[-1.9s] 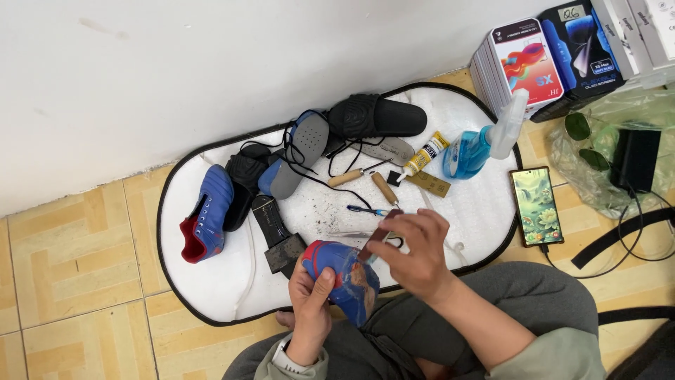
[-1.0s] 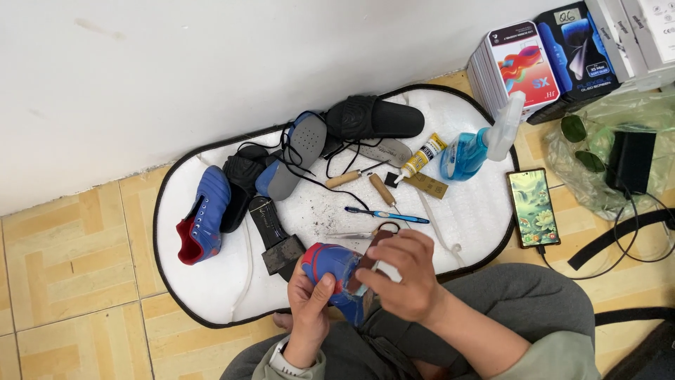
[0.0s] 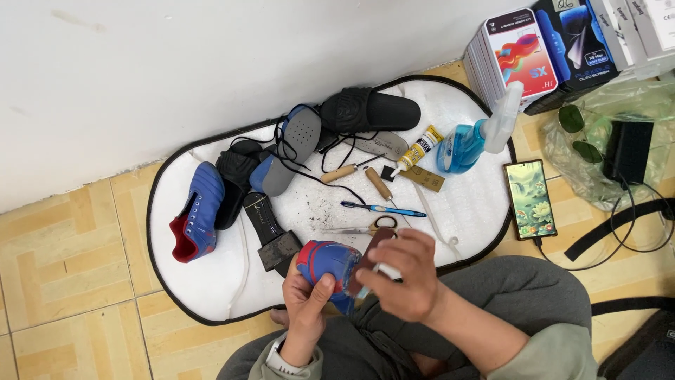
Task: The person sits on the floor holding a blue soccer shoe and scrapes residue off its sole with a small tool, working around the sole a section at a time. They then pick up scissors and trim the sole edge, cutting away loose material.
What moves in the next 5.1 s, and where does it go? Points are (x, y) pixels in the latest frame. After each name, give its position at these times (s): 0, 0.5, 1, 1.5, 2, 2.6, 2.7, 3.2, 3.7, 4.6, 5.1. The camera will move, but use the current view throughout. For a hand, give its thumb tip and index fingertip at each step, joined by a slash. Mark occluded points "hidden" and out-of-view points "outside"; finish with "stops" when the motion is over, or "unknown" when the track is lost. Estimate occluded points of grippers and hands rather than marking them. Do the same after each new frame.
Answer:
blue soccer shoe with stripped sole: (332, 270) (320, 274) (309, 279) (328, 305) (338, 333) (345, 344) stops
reddish-brown sanding block: (370, 256) (412, 193) (390, 265) stops
gold-handled scissors: (364, 229) (364, 229) (396, 247) (423, 292) outside outside outside outside outside outside outside
left hand: (327, 274)/(324, 247) (271, 264)/(295, 256) (248, 286)/(267, 269) (250, 291)/(268, 284) (274, 291)/(295, 290) (286, 287)/(302, 291) (287, 288)/(302, 292) (287, 284)/(302, 288) stops
right hand: (364, 277)/(360, 276) (416, 196)/(415, 186) (410, 247)/(412, 236) (425, 288)/(446, 267) (369, 355)/(395, 315) (396, 334)/(405, 314) (396, 333)/(407, 313) (407, 320)/(417, 306) (390, 330)/(419, 290) (394, 333)/(399, 303) (379, 339)/(399, 312)

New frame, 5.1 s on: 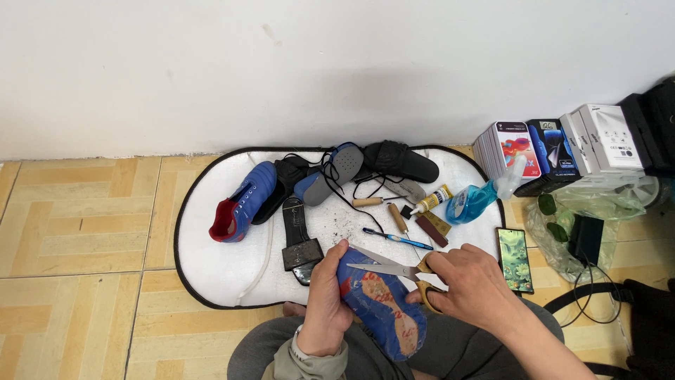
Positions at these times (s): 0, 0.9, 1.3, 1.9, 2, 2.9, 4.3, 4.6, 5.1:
blue soccer shoe with stripped sole: (381, 303) (386, 303) (383, 300) (383, 300) (384, 299) (373, 285) (366, 278) stops
gold-handled scissors: (409, 272) (412, 274) (410, 278) (417, 276) (414, 277) (422, 264) (446, 290) (424, 294) (402, 283)
left hand: (339, 242)/(350, 251) (346, 243)/(357, 253) (348, 244)/(363, 257) (348, 241)/(359, 254) (349, 243)/(361, 255) (330, 244)/(343, 249) (290, 259)/(316, 249) (295, 254)/(316, 250) (305, 252)/(323, 252)
right hand: (413, 297)/(434, 271) (415, 304)/(437, 271) (434, 291)/(440, 274) (428, 297)/(443, 268) (431, 295)/(440, 269) (414, 295)/(444, 273) (425, 314)/(449, 299) (425, 314)/(454, 290) (409, 305)/(428, 284)

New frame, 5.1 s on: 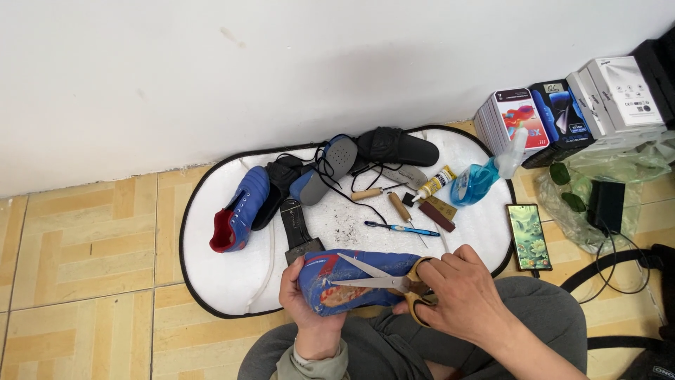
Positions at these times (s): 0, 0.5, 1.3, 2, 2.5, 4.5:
gold-handled scissors: (399, 283) (404, 275) (398, 292) (412, 290) (412, 293) hidden
left hand: (296, 261)/(315, 258) (300, 260)/(316, 257) (297, 267)/(316, 258) (311, 263)/(327, 259) (316, 261)/(336, 258) unknown
right hand: (409, 305)/(426, 282) (420, 291)/(428, 281) (394, 317)/(426, 298) (425, 310)/(439, 284) (440, 303)/(437, 288) unknown

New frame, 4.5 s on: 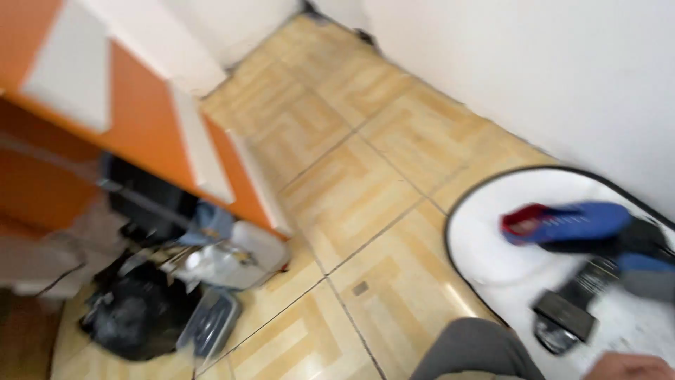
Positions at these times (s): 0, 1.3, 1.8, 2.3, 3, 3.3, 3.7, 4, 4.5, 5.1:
blue soccer shoe with stripped sole: hidden hidden (486, 309) (444, 270) (378, 255) (379, 252) (405, 260) (434, 254) (435, 248) (447, 252)
gold-handled scissors: hidden hidden (578, 278) (514, 250) (425, 247) (410, 244) (451, 236) (478, 238) (490, 229) (500, 243)

